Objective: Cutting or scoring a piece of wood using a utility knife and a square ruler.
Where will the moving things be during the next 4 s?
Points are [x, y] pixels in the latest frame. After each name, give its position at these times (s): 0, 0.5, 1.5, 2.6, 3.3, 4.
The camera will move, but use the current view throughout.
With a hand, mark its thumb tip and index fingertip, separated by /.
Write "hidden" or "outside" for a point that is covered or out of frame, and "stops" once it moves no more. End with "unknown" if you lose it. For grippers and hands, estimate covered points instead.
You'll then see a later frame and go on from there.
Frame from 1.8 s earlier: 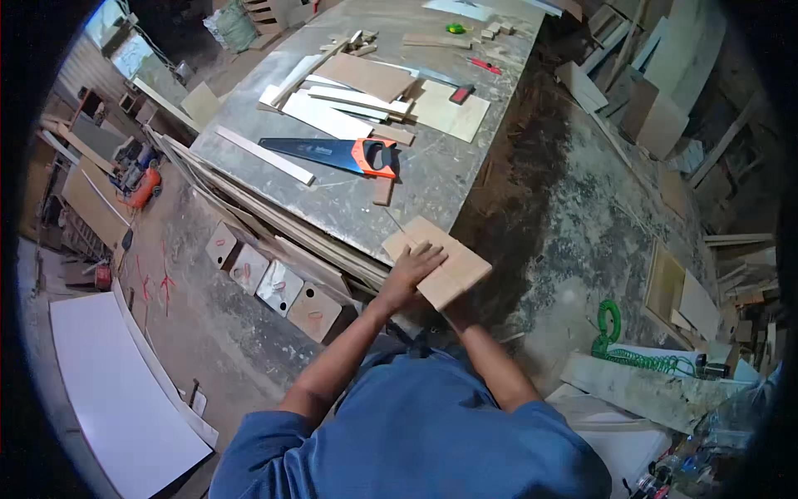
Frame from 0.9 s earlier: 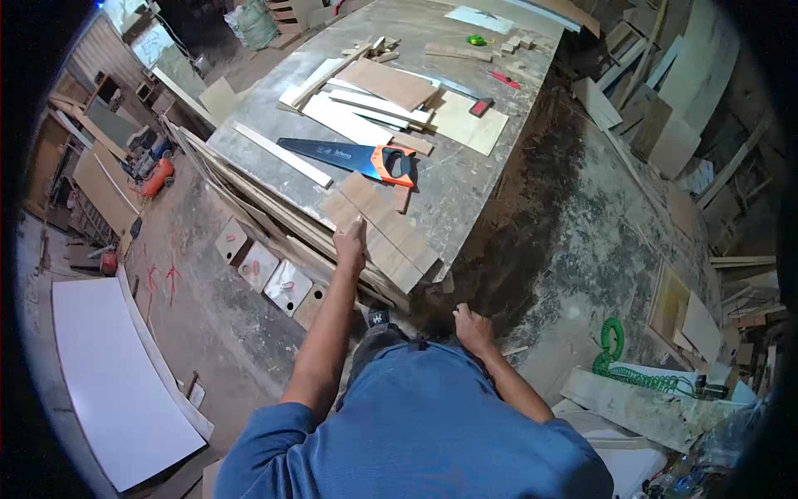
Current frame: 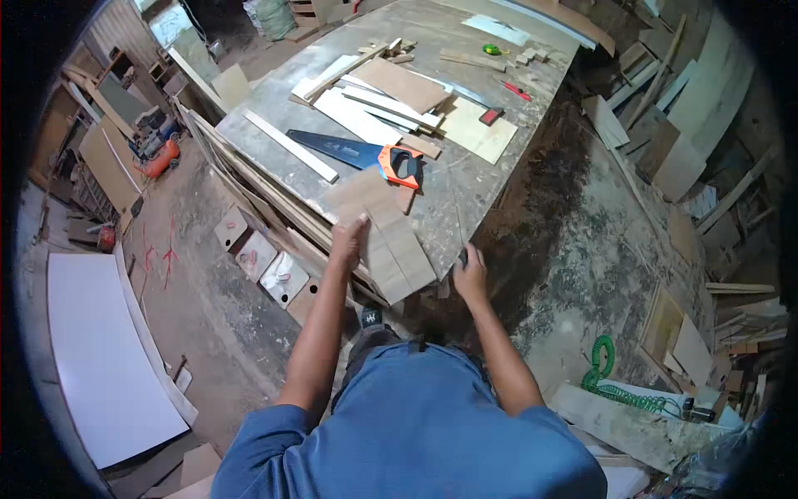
plywood strip: [373, 247] [361, 208] [392, 144] [297, 158] [290, 155] [345, 158]
plywood strip: [398, 231] [388, 196] [427, 146] [536, 157] [463, 199] [422, 146]
narrow saw with black handle: [460, 232] [438, 192] hidden [443, 198] stops
left hand: [362, 216]/[364, 215] [349, 185]/[353, 187] [396, 194]/[400, 193] [312, 172]/[325, 180] [287, 193]/[309, 190] [343, 196]/[348, 202]
right hand: [460, 258]/[465, 246] [405, 222]/[410, 225] [428, 181]/[435, 199] [522, 180]/[514, 180] [477, 229]/[454, 231] [428, 193]/[394, 177]

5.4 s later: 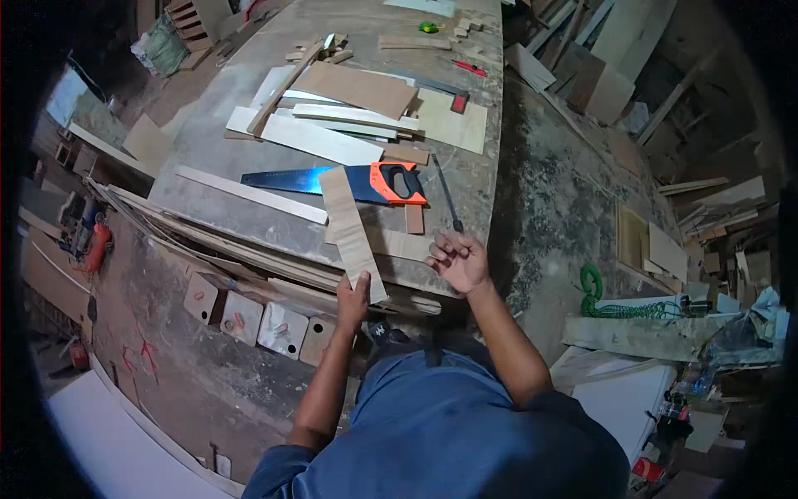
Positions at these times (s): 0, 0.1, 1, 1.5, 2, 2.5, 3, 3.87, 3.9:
plywood strip: [350, 233] [361, 235] [512, 213] [514, 170] [518, 143] [461, 131] [461, 149] [480, 78] [480, 77]
red utility knife: [468, 66] [468, 66] [468, 66] [468, 66] [468, 66] [468, 66] [460, 68] [521, 45] [522, 43]
left hand: [364, 273]/[366, 268] [375, 275]/[375, 270] [522, 251]/[516, 250] [526, 207]/[517, 197] [525, 173]/[517, 164] [482, 148]/[469, 142] [482, 156]/[478, 162] [496, 90]/[486, 89] [496, 89]/[487, 88]
right hand: [467, 231]/[459, 251] [478, 242]/[480, 258] [616, 245]/[611, 250] [609, 190]/[605, 193] [521, 156]/[515, 151] [477, 91]/[474, 81] [461, 81]/[461, 74] [518, 55]/[514, 53] [522, 54]/[518, 53]

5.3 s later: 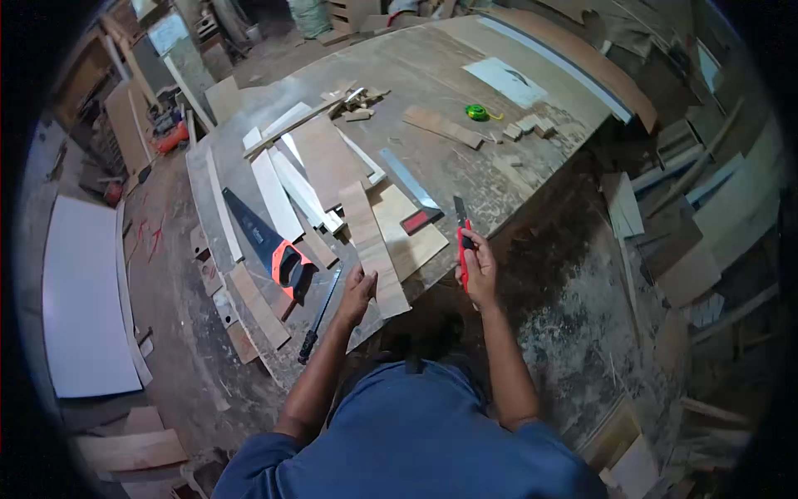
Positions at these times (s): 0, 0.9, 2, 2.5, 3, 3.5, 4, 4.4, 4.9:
plywood strip: [372, 249] [501, 299] [547, 381] [543, 391] [532, 386] [532, 383] [529, 385] [530, 381] [531, 391]
red utility knife: [464, 241] [567, 351] [565, 399] [574, 391] [581, 379] [593, 366] [603, 359] [598, 371] [600, 374]
left hand: [374, 275]/[377, 266] [483, 312]/[497, 315] [537, 388]/[540, 404] [533, 400]/[534, 412] [518, 399]/[520, 410] [519, 395]/[521, 406] [514, 396]/[517, 409] [513, 393]/[515, 407] [517, 402]/[517, 415]
right hand: [464, 252]/[462, 233] [559, 345]/[563, 341] [548, 394]/[567, 384] [560, 386]/[575, 378] [569, 373]/[583, 369] [580, 360]/[590, 360] [588, 354]/[600, 353] [578, 369]/[591, 365] [588, 367]/[597, 366]

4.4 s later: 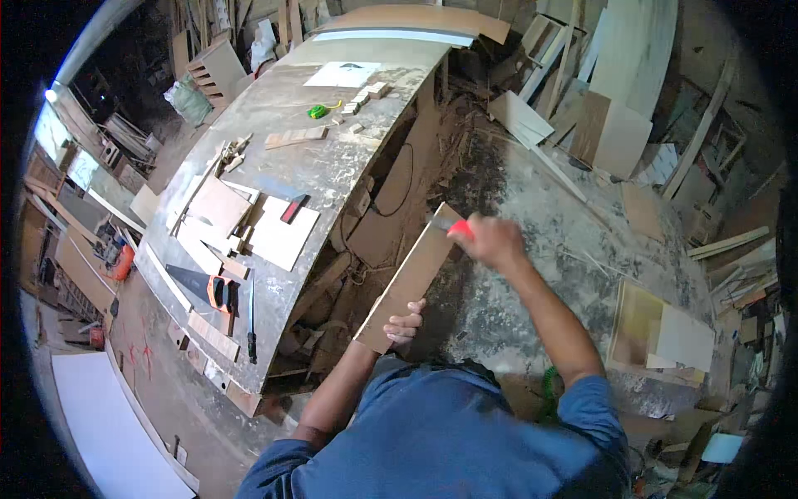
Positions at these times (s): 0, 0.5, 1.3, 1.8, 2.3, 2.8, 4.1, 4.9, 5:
plywood strip: [409, 277] [410, 284] [412, 286] [416, 285] [423, 295] [406, 238] [330, 223] [309, 214] [308, 214]
red utility knife: [460, 228] [468, 230] [457, 252] [482, 221] [476, 231] [445, 257] [379, 238] [353, 205] [344, 217]
left hand: [402, 297]/[408, 308] [407, 302]/[409, 313] [406, 304]/[410, 316] [408, 303]/[415, 317] [421, 301]/[430, 310] [404, 280]/[420, 279] [341, 265]/[351, 266] [307, 259]/[317, 260] [305, 261]/[314, 262]
right hand: [449, 242]/[474, 235] [461, 235]/[485, 234] [451, 257]/[474, 253] [476, 224]/[497, 227] [462, 248]/[472, 228] [427, 267]/[434, 264] [371, 248]/[396, 239] [341, 214]/[368, 210] [334, 220]/[362, 215]

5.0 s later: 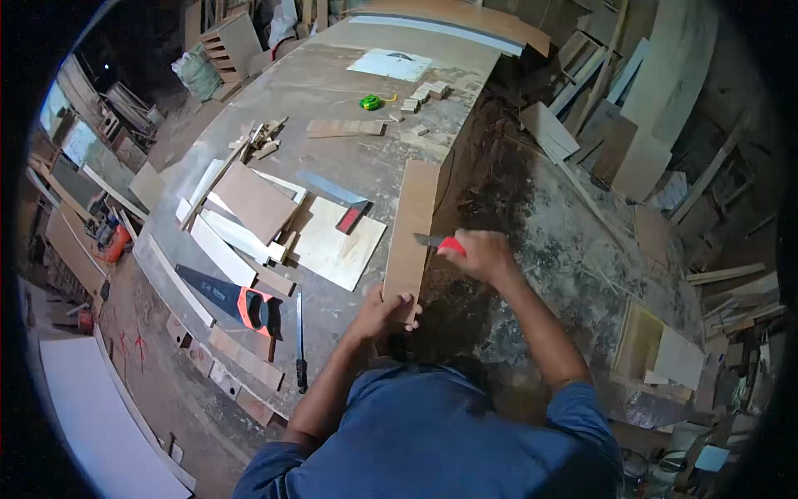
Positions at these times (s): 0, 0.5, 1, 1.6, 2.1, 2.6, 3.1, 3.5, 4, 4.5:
plywood strip: [410, 238] [409, 237] [412, 233] [416, 236] [414, 238] [418, 238] [422, 243] [422, 244] [424, 252] [420, 254]
red utility knife: [449, 245] [438, 250] [445, 238] [457, 231] [448, 241] [468, 216] [488, 203] [490, 203] [487, 207] [487, 209]
left hand: [408, 295]/[413, 294] [400, 295]/[406, 294] [402, 290]/[408, 290] [404, 294]/[409, 291] [399, 298]/[405, 295] [397, 300]/[403, 299] [399, 304]/[405, 304] [400, 307]/[405, 308] stops
right hand: [441, 248]/[466, 244] [432, 257]/[456, 251] [436, 245]/[462, 238] [447, 238]/[472, 235] [441, 248]/[465, 243] [459, 223]/[485, 224] [480, 204]/[497, 212] [481, 206]/[501, 211] [478, 211]/[499, 215] [476, 214]/[499, 218]

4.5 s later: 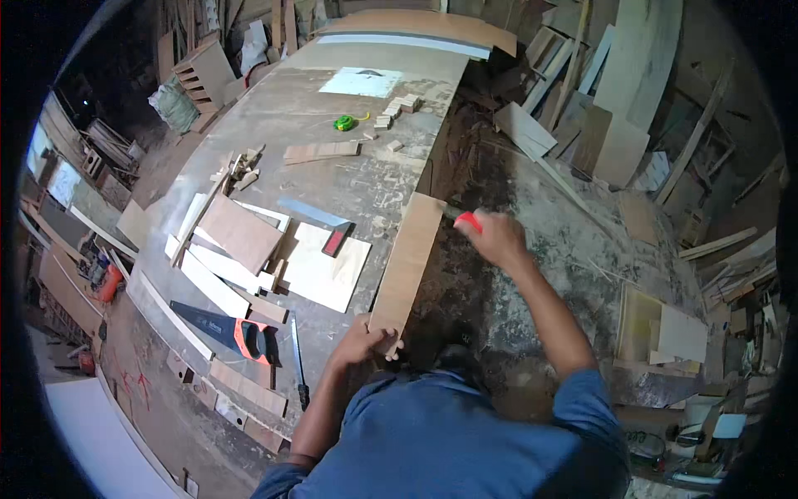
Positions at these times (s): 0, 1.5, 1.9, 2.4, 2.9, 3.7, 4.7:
plywood strip: [405, 271] [373, 293] [388, 261] [366, 264] [369, 258] [357, 242] [353, 244]
red utility knife: [466, 220] [398, 284] [422, 247] [416, 231] [414, 226] [405, 275] [401, 267]
left hand: [392, 328]/[397, 330] [367, 299]/[358, 289] [395, 305]/[369, 268] [360, 275]/[368, 261] [355, 258]/[370, 247] [342, 235]/[363, 243] [338, 238]/[349, 244]
right hand: [456, 226]/[479, 226] [391, 298]/[391, 277] [388, 264]/[401, 262] [386, 244]/[391, 232] [392, 233]/[395, 238] [393, 289]/[419, 270] [393, 282]/[418, 263]

